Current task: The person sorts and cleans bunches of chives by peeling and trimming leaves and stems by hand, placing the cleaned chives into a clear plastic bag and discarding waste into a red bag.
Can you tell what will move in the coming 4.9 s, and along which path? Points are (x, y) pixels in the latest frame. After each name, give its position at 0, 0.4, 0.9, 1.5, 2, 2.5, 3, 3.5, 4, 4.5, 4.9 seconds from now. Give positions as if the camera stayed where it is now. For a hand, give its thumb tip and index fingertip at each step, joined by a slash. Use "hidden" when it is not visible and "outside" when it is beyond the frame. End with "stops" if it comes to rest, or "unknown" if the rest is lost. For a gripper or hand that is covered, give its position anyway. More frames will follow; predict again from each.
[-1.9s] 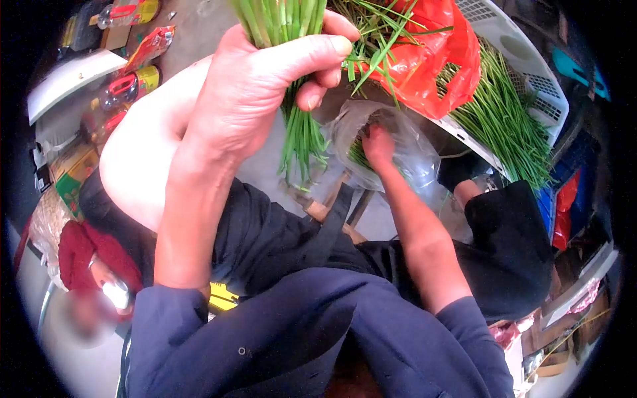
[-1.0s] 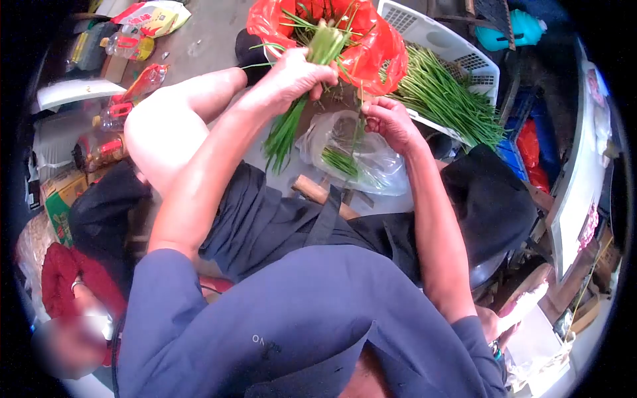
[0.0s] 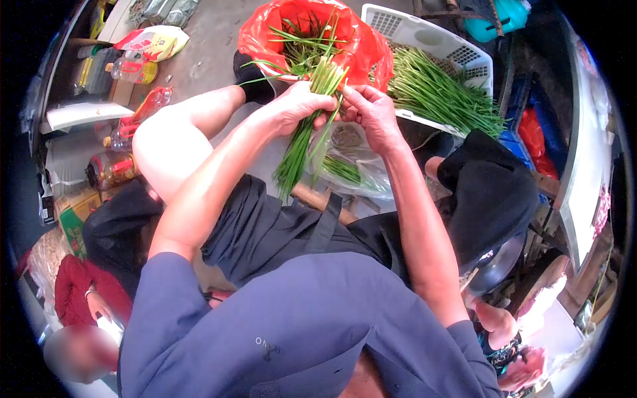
bunch of green chives: (309, 121) (311, 121) (306, 119) (307, 121) (304, 122) (289, 102) (266, 83) (257, 68) (264, 64) (270, 86) (293, 119)
left hand: (337, 106)/(339, 105) (340, 110)/(336, 106) (336, 102)/(335, 102) (335, 103)/(337, 104) (335, 105)/(337, 108) (314, 74)/(319, 78) (276, 38)/(286, 43) (279, 34)/(279, 40) (291, 33)/(288, 38) (298, 52)/(296, 56) (327, 105)/(329, 101)
right hand: (347, 88)/(343, 93) (341, 92)/(337, 101) (362, 86)/(356, 93) (342, 86)/(336, 100) (354, 85)/(348, 97) (343, 67)/(341, 70) (353, 114)/(355, 116) (329, 159)/(332, 158) (330, 157)/(334, 155) (340, 121)/(341, 125) (341, 91)/(338, 94)

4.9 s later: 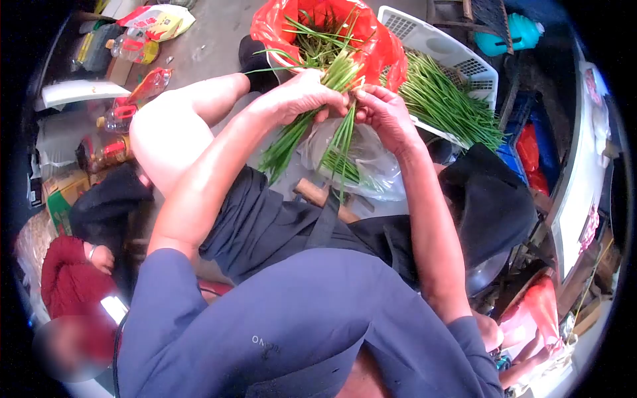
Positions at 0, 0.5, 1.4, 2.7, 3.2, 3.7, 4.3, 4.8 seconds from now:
bunch of green chives: (308, 114) (317, 115) (318, 116) (307, 103) stops
left hand: (345, 104)/(346, 100) (352, 104)/(350, 102) (349, 100)/(349, 96) (338, 84)/(338, 81) (334, 81)/(329, 77) stops
right hand: (359, 92)/(354, 94) (374, 84)/(367, 88) (355, 87)/(350, 98) (346, 62)/(343, 75) (366, 42)/(360, 44) (331, 59)/(327, 69) (340, 65)/(339, 74) (342, 62)/(336, 69)

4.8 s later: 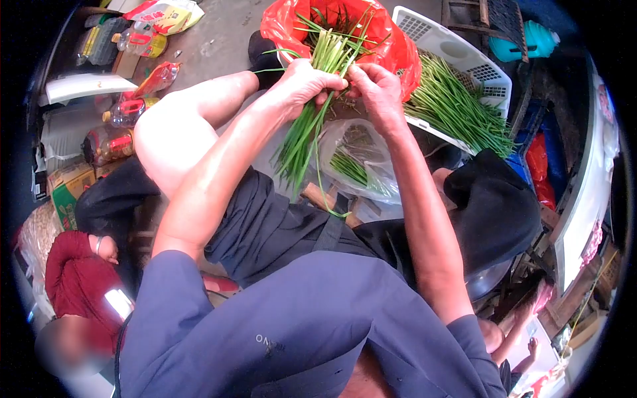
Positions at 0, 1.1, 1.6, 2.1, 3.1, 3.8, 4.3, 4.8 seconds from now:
right hand: (355, 66)/(348, 73) (362, 73)/(359, 76) (350, 68)/(346, 71) (351, 74)/(346, 81) (349, 69)/(348, 80) (358, 69)/(353, 81) (369, 53)/(362, 58) (356, 63)/(350, 75)

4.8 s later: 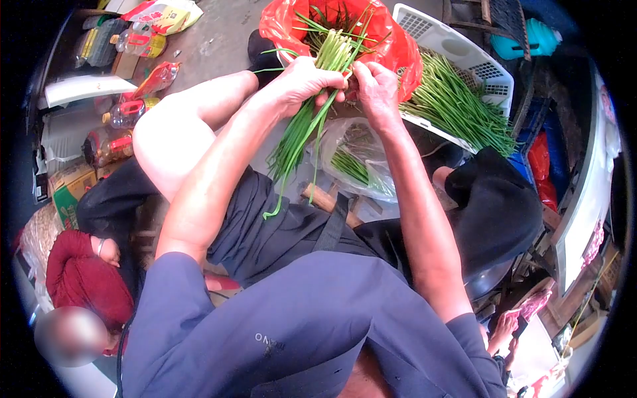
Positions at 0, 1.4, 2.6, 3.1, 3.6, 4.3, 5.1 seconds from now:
bunch of green chives: (313, 104) (299, 72) (300, 86) (323, 127) (330, 130) stops
left hand: (345, 83)/(344, 84) (321, 28)/(324, 32) (322, 32)/(326, 37) (368, 121)/(368, 113) (365, 119)/(366, 114) (367, 110)/(368, 107) (367, 103)/(370, 102)
right hand: (356, 63)/(351, 74) (345, 153)/(347, 152) (364, 133)/(366, 136) (379, 101)/(376, 108) (401, 98)/(391, 101) (375, 96)/(366, 105) (373, 93)/(364, 101)

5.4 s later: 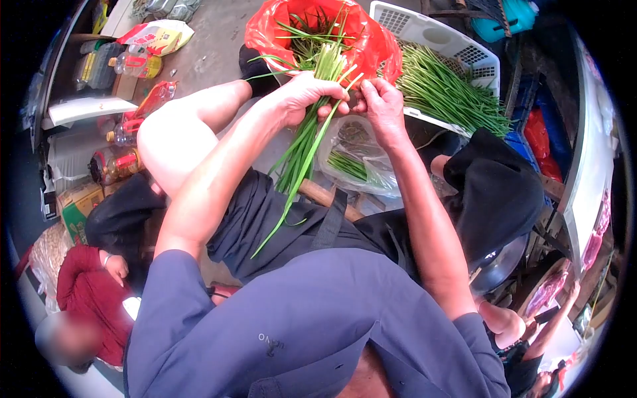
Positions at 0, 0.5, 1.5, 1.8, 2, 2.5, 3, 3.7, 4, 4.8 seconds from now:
bunch of green chives: (314, 117) (313, 118) (271, 69) (303, 74) (322, 73) (459, 73) (452, 88) hidden hidden hidden
left hand: (346, 93)/(348, 96) (345, 94)/(347, 96) (287, 33)/(292, 34) (310, 37)/(314, 37) (322, 36)/(325, 36) (364, 39)/(367, 41) (370, 53)/(369, 52) (325, 33)/(328, 32) (318, 31)/(321, 28) (307, 20)/(310, 17)
right hand: (363, 82)/(357, 88) (355, 80)/(349, 90) (336, 26)/(347, 11) (313, 72)/(318, 61) (311, 99)/(312, 85) (453, 85)/(449, 79) (455, 100)/(462, 83) (350, 155)/(354, 155) (336, 162)/(342, 149) (337, 168)/(339, 154)

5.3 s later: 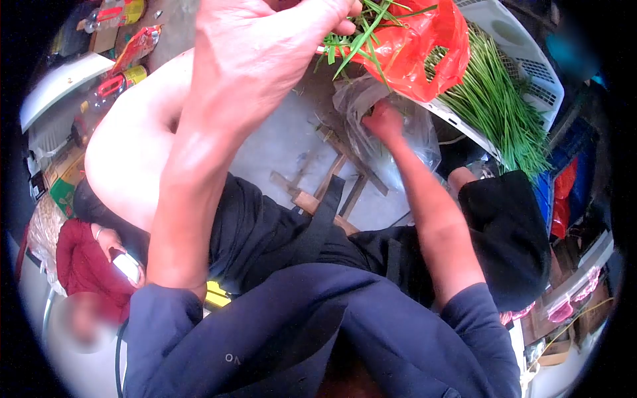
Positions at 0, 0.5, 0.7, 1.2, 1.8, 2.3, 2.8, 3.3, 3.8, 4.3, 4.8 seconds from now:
clear plastic bag: (388, 134) (392, 131) (394, 140) (387, 140) (372, 259) stops
few chive stalks: hidden hidden hidden hidden (360, 163) (360, 166) (364, 166) (374, 148) (373, 141) (370, 136) (371, 121)
left hand: outside (354, 147)/(370, 140) (360, 111)/(368, 106) (365, 99)/(367, 92) (381, 150)/(390, 139) (370, 167)/(374, 156) (382, 169)/(381, 162) (383, 162)/(376, 163) (377, 154)/(372, 149) (379, 148)/(372, 146) (368, 129)/(362, 124)
right hand: (367, 118)/(374, 106) (373, 119)/(382, 105) (384, 109)/(392, 101) (391, 108)/(398, 111) (387, 140)/(378, 148) (404, 141)/(388, 149) (393, 142)/(394, 152) (404, 124)/(397, 141) (414, 123)/(396, 132) (387, 125)/(390, 138) (408, 115)/(394, 118)

